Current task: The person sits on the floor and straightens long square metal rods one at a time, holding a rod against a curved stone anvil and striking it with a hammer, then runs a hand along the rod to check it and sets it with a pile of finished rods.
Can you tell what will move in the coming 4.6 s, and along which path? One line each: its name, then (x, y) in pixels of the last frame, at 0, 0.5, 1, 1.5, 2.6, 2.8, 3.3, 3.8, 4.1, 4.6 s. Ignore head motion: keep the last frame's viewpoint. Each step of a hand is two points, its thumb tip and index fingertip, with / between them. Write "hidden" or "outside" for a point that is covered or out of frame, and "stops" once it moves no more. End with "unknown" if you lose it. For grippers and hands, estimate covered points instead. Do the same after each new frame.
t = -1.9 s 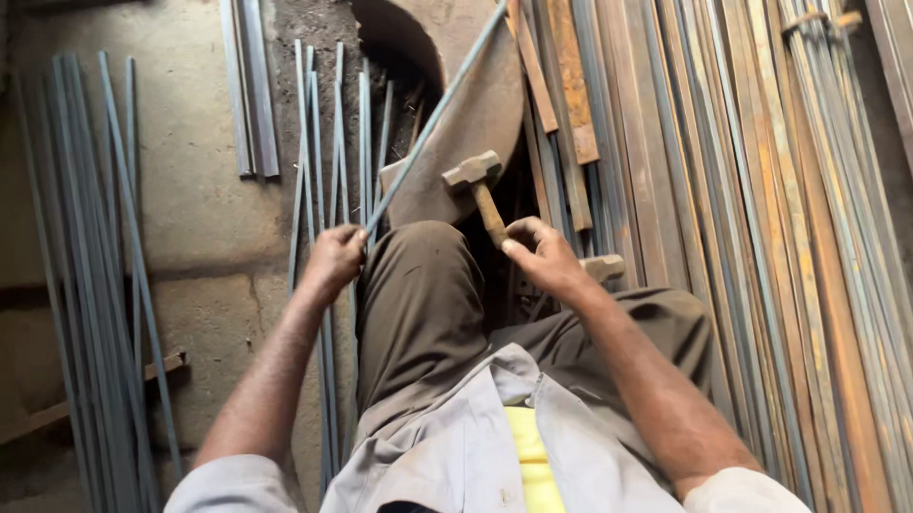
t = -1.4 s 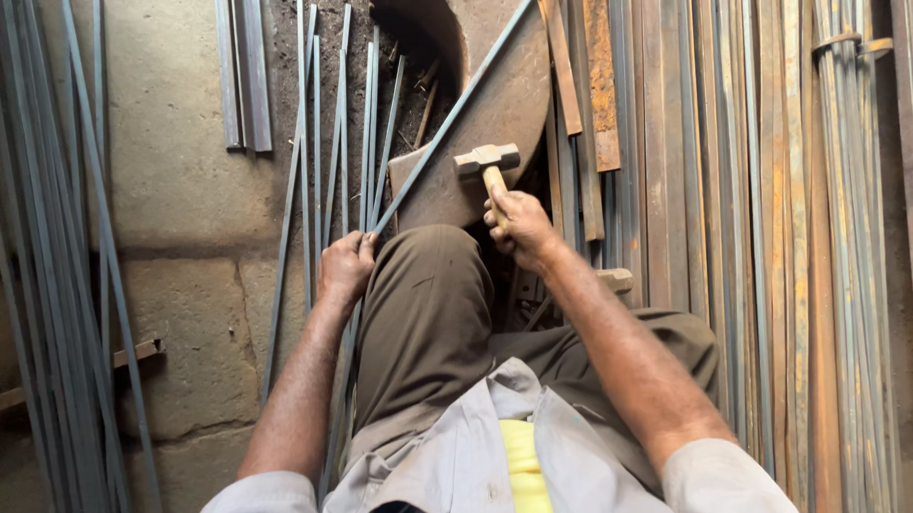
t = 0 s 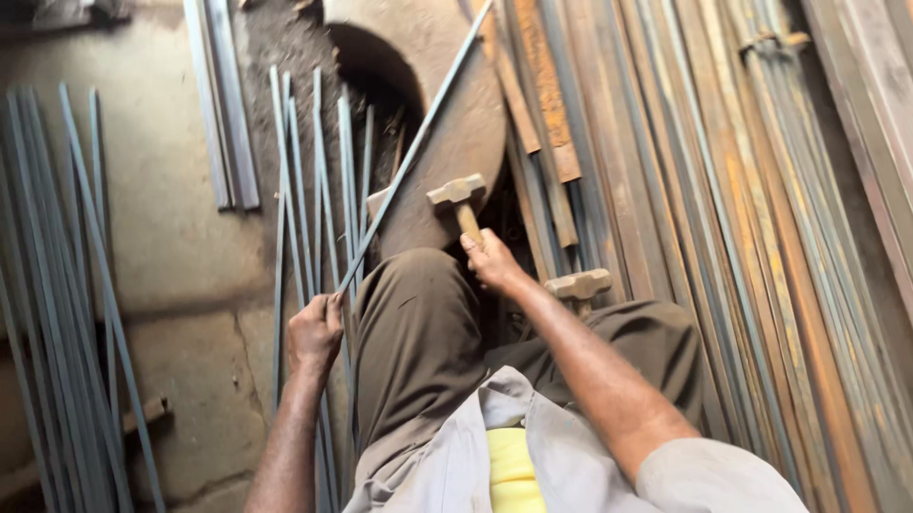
short sledge hammer with wooden handle: (464, 208) (484, 226) (484, 226) (484, 226) (467, 210) (466, 206) (488, 103) (465, 205) (466, 213) (466, 213)
long square grey metal rod: (409, 160) (463, 131) (642, 135) (659, 150) (393, 209) (388, 213) (392, 215) (388, 206) (394, 181) (324, 182)
left hand: (336, 293)/(334, 295) (418, 260)/(419, 271) (613, 176)/(652, 170) (632, 160)/(650, 180) (321, 333)/(316, 321) (314, 340)/(310, 326) (318, 352)/(310, 333) (327, 331)/(319, 328) (340, 345)/(336, 352) (301, 334)/(300, 326)
right hand: (459, 234)/(470, 245) (504, 314)/(499, 302) (718, 320)/(640, 292) (744, 308)/(673, 327) (482, 246)/(492, 232) (468, 223)/(467, 234) (471, 142)/(488, 122) (461, 228)/(468, 240) (486, 235)/(499, 223) (295, 216)/(290, 177)

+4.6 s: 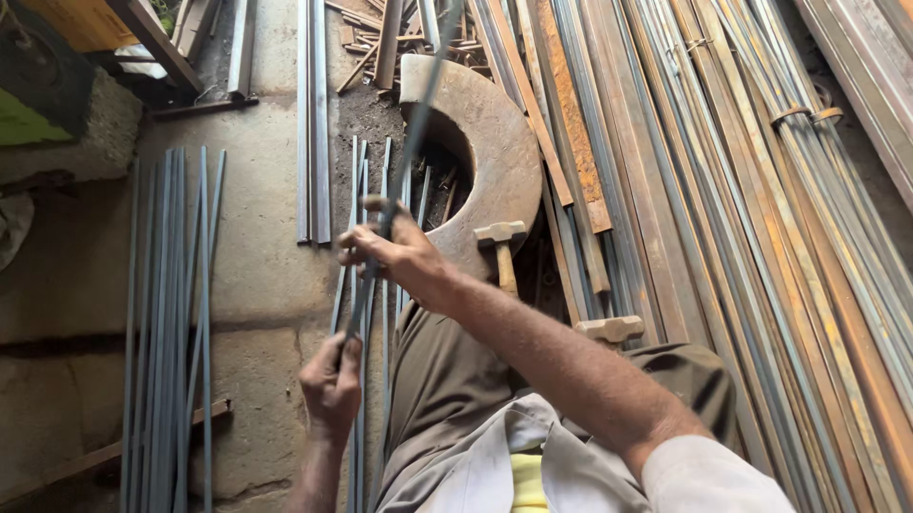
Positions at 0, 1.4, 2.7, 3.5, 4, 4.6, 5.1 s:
long square grey metal rod: (388, 214) (422, 294) (612, 185) (636, 188) (516, 212) (328, 401) (138, 444)
left hand: (353, 343)/(354, 336) (382, 368)/(378, 363) (601, 200)/(626, 206) (619, 168)/(636, 194) (500, 238)/(496, 254) (346, 504)/outside (185, 487)/(176, 509)
right hand: (364, 233)/(363, 206) (509, 335)/(507, 332) (660, 312)/(604, 310) (699, 267)/(649, 286) (534, 371)/(525, 376) (532, 373)/(529, 358) (553, 377)/(553, 358)

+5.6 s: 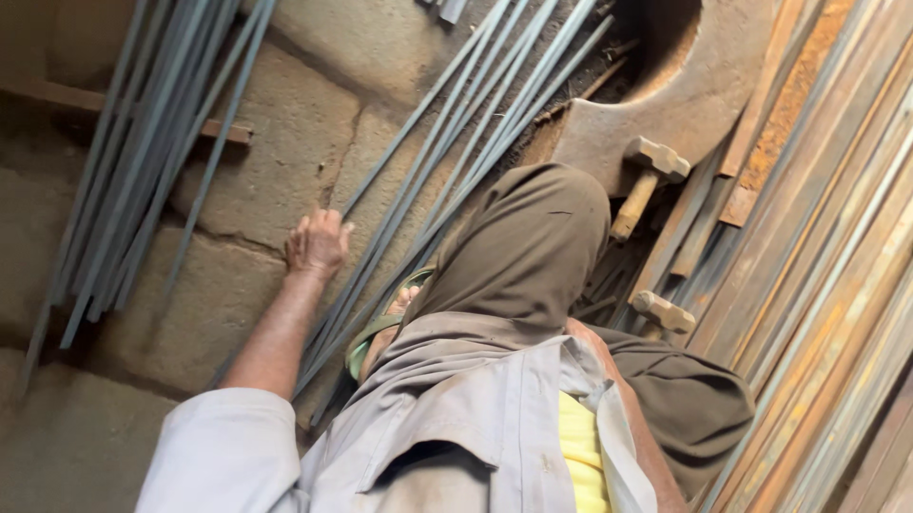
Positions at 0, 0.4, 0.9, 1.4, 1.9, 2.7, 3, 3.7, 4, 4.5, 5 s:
short sledge hammer with wooden handle: (646, 178) (646, 178) (646, 178) (646, 178) (646, 178) (646, 178) (646, 178) (646, 178) (611, 164) (663, 141) (628, 118)
long square grey metal rod: (417, 171) (421, 160) (403, 184) (363, 185) (225, 150) (163, 135) (186, 118) (266, 127) (254, 216) (248, 252) (246, 254)
left hand: (356, 225)/(338, 222) (374, 231)/(359, 238) (370, 239)/(361, 254) (324, 257)/(305, 260) (131, 258)/(68, 259) (99, 230)/(45, 244) (143, 227)/(75, 234) (239, 132)/(190, 139) (185, 234)/(149, 245) (177, 280)/(147, 293) (181, 279)/(149, 298)
right hand: (547, 339)/(547, 320) (538, 339)/(537, 322) (559, 324)/(556, 310) (571, 279)/(578, 263) outside outside/(392, 18) outside/(392, 22) (542, 182)/(537, 184) (578, 206)/(603, 209) (629, 180)/(623, 187) (593, 173)/(605, 172)

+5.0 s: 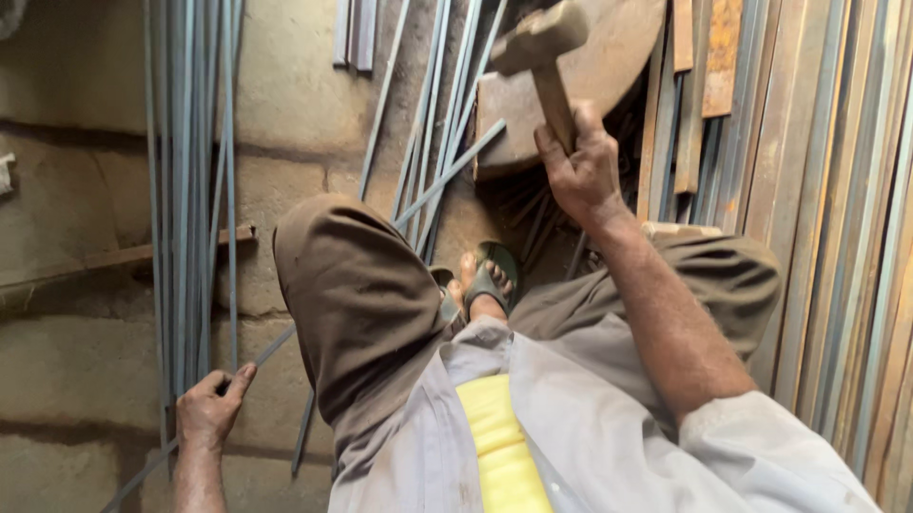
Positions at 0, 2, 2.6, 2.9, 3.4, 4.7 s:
short sledge hammer with wooden handle: (545, 64) (569, 118) (569, 118) (569, 118) (568, 106) (513, 101)
long square grey metal rod: (290, 331) outside (292, 305) (356, 326) (393, 256) (390, 230)
left hand: (250, 368)/(234, 392) outside (223, 346)/(244, 339) (312, 348)/(337, 338) (332, 370)/(323, 368) (296, 358)/(288, 374)
right hand: (541, 133)/(556, 126) (344, 166)/(327, 81) (407, 176)/(395, 140) (453, 204)/(441, 175) (540, 156)/(568, 122) (509, 145)/(530, 137)

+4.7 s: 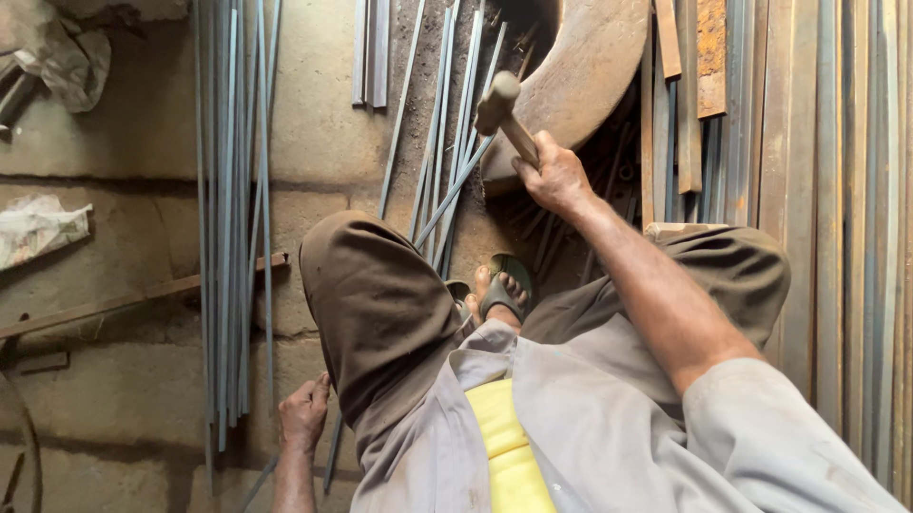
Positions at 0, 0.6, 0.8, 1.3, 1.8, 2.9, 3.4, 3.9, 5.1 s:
short sledge hammer with wooden handle: (508, 120) (512, 120) (535, 56) (578, 76) (602, 118) (603, 102) (603, 102) (603, 102) (594, 115)
long square grey metal rod: (411, 252) (411, 253) (415, 252) (424, 261) (471, 178) (539, 56) outside outside (488, 132)
left hand: (326, 376)/(320, 393) (330, 379)/(317, 395) (333, 383)/(318, 394) (341, 378)/(332, 381) (398, 292)/(392, 283) (448, 178)/(439, 195) (736, 19)/(783, 42) outside/(792, 24) (418, 227)/(418, 243)
right hand: (513, 162)/(532, 153) (519, 143)/(534, 139) (538, 116)/(550, 113) (569, 122)/(578, 127) (579, 149)/(599, 140) (586, 233)/(602, 196) (794, 159)/(700, 148) (890, 94)/(793, 147) (589, 140)/(590, 154)

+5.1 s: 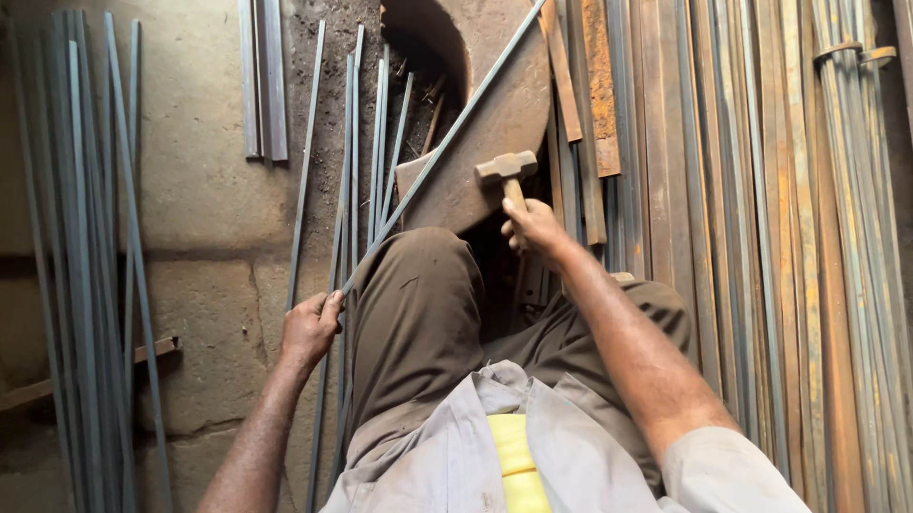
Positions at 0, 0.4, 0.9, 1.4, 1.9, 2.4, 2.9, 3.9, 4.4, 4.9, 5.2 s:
short sledge hammer with wooden handle: (511, 182) (547, 47) (490, 174) stops
long square grey metal rod: (407, 197) (393, 209) (393, 206) (372, 214) (165, 399) outside (4, 507) stops
long square grey metal rod: (294, 264) (294, 264) (294, 264) (294, 264) (294, 264) (294, 264) (294, 264) (271, 443) (269, 427) (327, 283) (280, 305)
left hand: (337, 292)/(338, 307) (336, 299)/(334, 313) (337, 305)/(328, 321) (353, 365)/(349, 377) (256, 443)/(257, 465) (112, 455)/(103, 467) (331, 478)/(297, 484) (280, 460)/(252, 465) (283, 448)/(277, 449) (351, 469)/(349, 459) outside/(340, 510)
right hand: (505, 198)/(506, 209) (528, 116)/(537, 115) (487, 202)/(493, 213) (523, 211)/(551, 188) (472, 243)/(486, 206) (436, 235)/(430, 203) (389, 283)/(379, 263) (371, 328)/(360, 308) (427, 357)/(422, 333) (307, 336)/(310, 336) (282, 348)/(270, 342)

